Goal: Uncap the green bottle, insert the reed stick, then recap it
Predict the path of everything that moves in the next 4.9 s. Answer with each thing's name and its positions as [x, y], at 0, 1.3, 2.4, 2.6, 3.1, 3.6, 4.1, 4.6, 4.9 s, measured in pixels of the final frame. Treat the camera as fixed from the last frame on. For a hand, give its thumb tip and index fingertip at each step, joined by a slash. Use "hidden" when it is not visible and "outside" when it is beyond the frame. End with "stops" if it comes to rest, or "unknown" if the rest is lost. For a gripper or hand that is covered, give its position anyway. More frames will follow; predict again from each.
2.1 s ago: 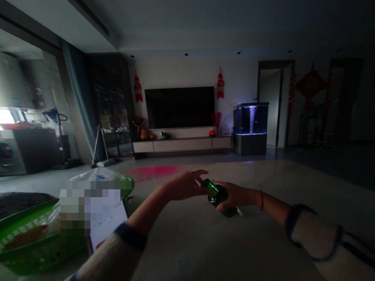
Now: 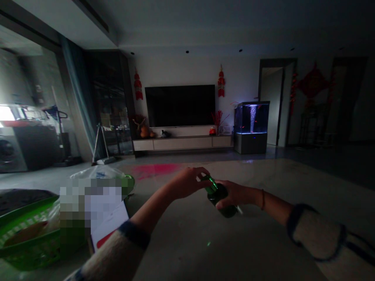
left hand: [212, 185]/[211, 176] [202, 194]/[211, 179] [212, 186]/[204, 184] [212, 184]/[211, 177] [202, 193]/[212, 178] [209, 190]/[205, 185] [205, 197]/[210, 179] [210, 192]/[206, 173] [206, 193]/[206, 182]
right hand: [218, 209]/[210, 192] [218, 213]/[209, 195] stops

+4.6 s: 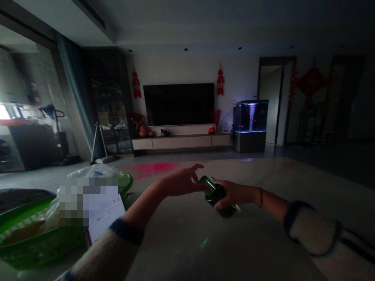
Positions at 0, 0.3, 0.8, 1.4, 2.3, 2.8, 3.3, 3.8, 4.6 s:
green glass bottle: [221, 201] [221, 201] [221, 202] [220, 201] [220, 199] [220, 198] [219, 201] [220, 198] [212, 195]
green bottle cap: [207, 185] [206, 186] [206, 186] [205, 185] [203, 180] [198, 177] [182, 199] [187, 205] [185, 204]
left hand: [209, 190]/[205, 171] [204, 192]/[204, 181] [202, 197]/[207, 174] [207, 191]/[202, 177] [201, 185]/[201, 178] [197, 186]/[190, 180] [188, 208]/[183, 201] [189, 215]/[182, 207] [187, 213]/[182, 207]
right hand: [217, 211]/[208, 193] [217, 212]/[208, 194] [217, 212]/[208, 195] [216, 211]/[207, 193] [216, 209]/[209, 193] [215, 209]/[209, 193] [215, 211]/[207, 194] [215, 207]/[210, 192] [205, 199]/[208, 187]

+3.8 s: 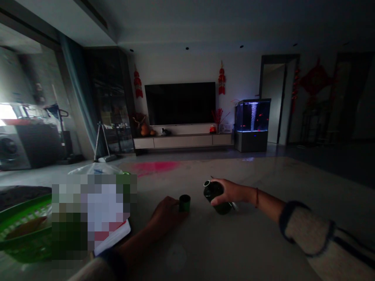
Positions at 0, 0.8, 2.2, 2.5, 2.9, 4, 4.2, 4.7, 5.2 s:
green glass bottle: [217, 197] [209, 194] stops
short white stick: [234, 205] [234, 205] [234, 205] [232, 200] [244, 199] [215, 171] [212, 175] [210, 180] [212, 181]
right hand: [212, 206]/[208, 191] [202, 198]/[206, 186] [221, 174]/[219, 175] [224, 190]/[227, 190] [229, 191]/[231, 194] [223, 154]/[226, 156] [219, 159]/[222, 160] [211, 175]/[210, 176] [210, 176]/[209, 177]

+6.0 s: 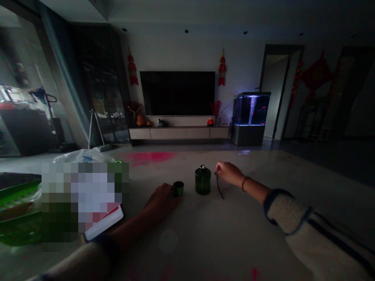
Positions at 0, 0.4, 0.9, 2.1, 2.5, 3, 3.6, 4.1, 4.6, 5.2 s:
green glass bottle: [203, 180] [203, 180] [203, 180] [203, 180] [203, 180] [203, 180] [203, 180] [202, 181] [201, 178] [199, 168]
thin black reed stick: [217, 182] [217, 182] [218, 183] [218, 145] [215, 151] [212, 152] [210, 156] [211, 154] [209, 151] [205, 143]
right hand: [216, 172]/[217, 172] [221, 181]/[216, 182] [219, 181]/[219, 183] [226, 139]/[227, 140] [216, 150]/[217, 151] [209, 160]/[209, 160] [204, 171]/[207, 168] [193, 182]/[206, 170] [194, 178]/[204, 170] [193, 168]/[202, 161]

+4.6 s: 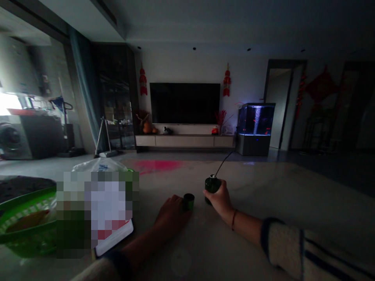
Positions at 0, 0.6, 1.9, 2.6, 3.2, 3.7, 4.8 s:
green glass bottle: [213, 190] [209, 179] [205, 174] [206, 175] [206, 175] [206, 175] hidden
thin black reed stick: [223, 162] [218, 155] [208, 152] [209, 153] [210, 153] [209, 153] hidden
right hand: [205, 189]/[216, 181] [203, 179]/[212, 172] [200, 176]/[204, 169] [202, 181]/[207, 172] [202, 180]/[207, 172] [199, 175]/[208, 169] unknown

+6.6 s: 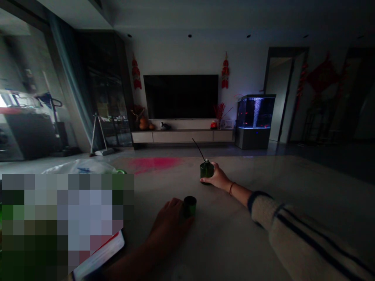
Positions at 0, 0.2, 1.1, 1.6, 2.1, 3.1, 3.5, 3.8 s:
thin black reed stick: [199, 150] [199, 150] [201, 151] [202, 150] [206, 152] [207, 152] [206, 153] [209, 149]
right hand: [202, 180]/[210, 164] [204, 180]/[209, 168] [205, 184]/[204, 172] [202, 183]/[204, 177] [204, 184]/[204, 174] [204, 175]/[206, 162] [207, 160]/[206, 157] [206, 157]/[206, 157]

